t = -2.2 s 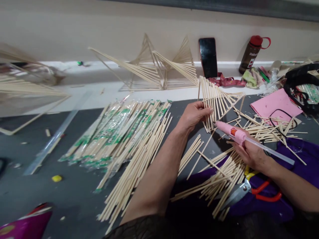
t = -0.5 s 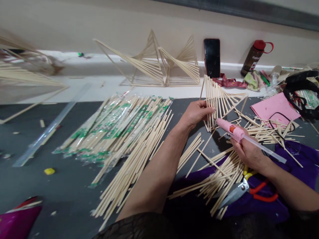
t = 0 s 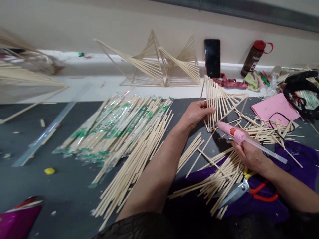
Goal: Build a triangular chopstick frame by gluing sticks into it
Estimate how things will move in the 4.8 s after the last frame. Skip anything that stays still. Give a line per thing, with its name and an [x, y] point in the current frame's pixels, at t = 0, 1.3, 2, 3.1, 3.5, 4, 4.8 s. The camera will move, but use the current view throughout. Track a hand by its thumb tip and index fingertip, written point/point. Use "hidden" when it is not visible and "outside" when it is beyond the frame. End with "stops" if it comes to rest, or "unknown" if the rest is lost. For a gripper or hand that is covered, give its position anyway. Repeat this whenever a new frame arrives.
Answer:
pink hot glue gun: [237, 135] hidden [239, 136] [237, 136] [247, 129] [267, 124] [275, 128]
triangular chopstick frame: [220, 102] [219, 102] [220, 102] [214, 106] stops
left hand: [218, 111]/[213, 110] [218, 111]/[212, 111] [218, 111]/[212, 111] [213, 107]/[210, 109] [211, 102]/[206, 102] [210, 92]/[203, 91] [211, 82]/[204, 79]

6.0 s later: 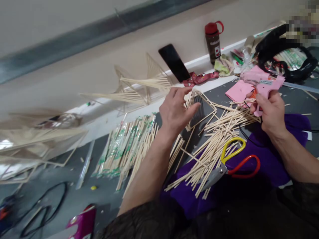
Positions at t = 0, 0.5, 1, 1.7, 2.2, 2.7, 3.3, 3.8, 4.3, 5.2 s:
pink hot glue gun: [264, 83] [256, 88] [252, 91] [253, 90] [246, 97] [248, 96] [237, 94] [193, 76] [251, 77] hidden
triangular chopstick frame: [194, 105] [192, 107] [178, 109] [175, 111] stops
short chopstick piece: hidden hidden hidden hidden hidden hidden [144, 117] [175, 132] [196, 131] [203, 131]
left hand: [195, 103]/[191, 92] [191, 108]/[189, 95] [172, 114]/[172, 107] [209, 126]/[214, 121] [213, 122]/[214, 124] [219, 118]/[220, 119] [149, 113]/[150, 102] [178, 115]/[188, 118] [200, 120]/[206, 124] [208, 122]/[212, 125]
right hand: [254, 95]/[258, 93] [249, 100]/[252, 96] [245, 101]/[249, 98] [245, 101]/[249, 100] [240, 108]/[240, 105] [241, 107]/[243, 104] [231, 105]/[231, 102] [189, 103]/[194, 92] [246, 80]/[248, 82] unknown

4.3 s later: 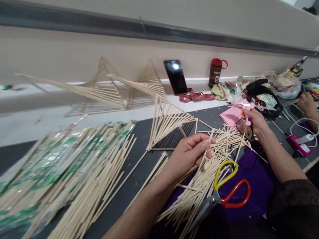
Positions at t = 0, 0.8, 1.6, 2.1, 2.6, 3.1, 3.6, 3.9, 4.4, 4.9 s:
pink hot glue gun: [246, 108] hidden [238, 124] stops
short chopstick piece: [206, 151] [209, 152] [201, 141] [201, 141] [203, 141] [201, 145] stops
left hand: [215, 141]/[214, 145] [216, 143]/[217, 147] [206, 138]/[205, 143] [207, 138]/[205, 144] [209, 139]/[205, 146] [208, 137]/[204, 146] [206, 133]/[204, 141] [203, 132]/[209, 138] [205, 133]/[209, 139] [204, 133]/[210, 141]

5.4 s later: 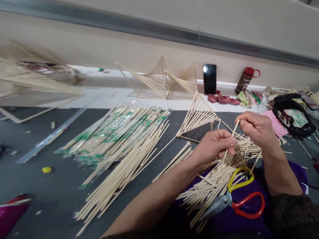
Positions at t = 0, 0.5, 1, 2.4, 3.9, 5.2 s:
short chopstick piece: [230, 141] [231, 141] [230, 140] [212, 127] [211, 131] [230, 147]
left hand: [239, 140]/[230, 143] [239, 142]/[236, 149] [236, 137]/[235, 144] [216, 115]/[210, 121] [225, 134]/[217, 139] [241, 143]/[234, 145]
right hand: [241, 122]/[235, 126] [239, 123]/[237, 126] [234, 121]/[230, 117] [226, 132]/[222, 137] [225, 155]/[222, 163] [247, 109]/[246, 111]

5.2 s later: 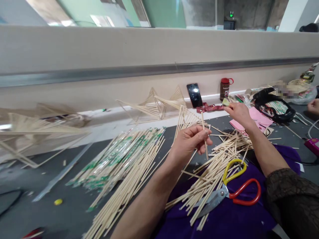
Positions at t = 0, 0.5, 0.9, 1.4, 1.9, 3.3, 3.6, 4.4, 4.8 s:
pink hot glue gun: [252, 123] [252, 123] [252, 123] [252, 123] [252, 123] [233, 103] [232, 106] [231, 110] [231, 112]
left hand: [212, 130]/[210, 135] [214, 133]/[210, 139] [215, 135]/[211, 140] [217, 133]/[211, 137] [215, 134]/[211, 136] [211, 128]/[210, 133] [207, 125]/[207, 130] [207, 126]/[208, 131] [205, 125]/[207, 129]
right hand: [226, 108]/[227, 110] [203, 121]/[205, 124] [211, 121]/[207, 124] [212, 118]/[207, 122] [252, 111]/[255, 116] [232, 112]/[230, 114] [232, 116]/[230, 121] [228, 121]/[234, 130] [229, 123]/[229, 128]

